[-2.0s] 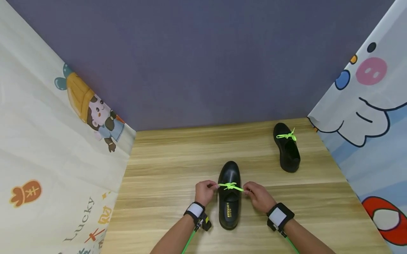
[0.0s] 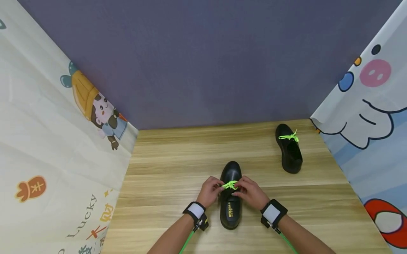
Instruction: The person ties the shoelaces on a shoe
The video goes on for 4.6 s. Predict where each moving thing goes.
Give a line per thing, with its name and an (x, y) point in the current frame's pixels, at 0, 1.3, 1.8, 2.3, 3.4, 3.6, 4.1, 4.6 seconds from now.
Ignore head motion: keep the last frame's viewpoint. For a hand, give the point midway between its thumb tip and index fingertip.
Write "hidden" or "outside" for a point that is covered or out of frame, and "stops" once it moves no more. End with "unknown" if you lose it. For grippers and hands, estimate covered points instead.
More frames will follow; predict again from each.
right hand: (236, 193) (240, 190) (240, 190) (240, 190) (239, 190) stops

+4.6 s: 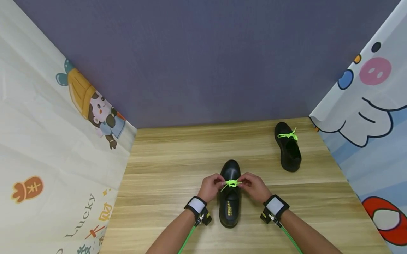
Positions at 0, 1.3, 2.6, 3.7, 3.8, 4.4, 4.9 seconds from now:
left hand: (227, 184) (225, 180) (219, 180) (223, 178) (229, 182) (241, 191) (242, 188)
right hand: (240, 185) (242, 184) (246, 190) (252, 176) (254, 175) (254, 178) (242, 184)

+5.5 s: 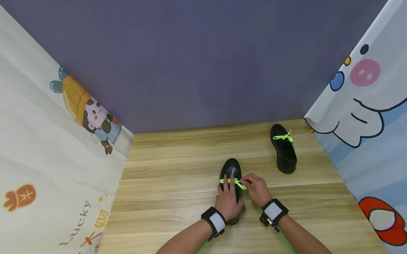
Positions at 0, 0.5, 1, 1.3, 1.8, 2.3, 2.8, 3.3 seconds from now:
black leather shoe with green laces: (231, 191) (233, 185) (236, 175) (239, 173) (239, 173) (239, 172) (244, 164) (250, 153)
neon green shoelace: (232, 181) (235, 175) (238, 166) (241, 164) (240, 164) (240, 163) (245, 155) (251, 143)
left hand: (239, 187) (241, 181) (244, 168) (240, 163) (218, 166) (230, 179) (214, 183) (206, 183)
right hand: (245, 183) (252, 179) (243, 185) (240, 183) (235, 184) (238, 180) (244, 171) (258, 162)

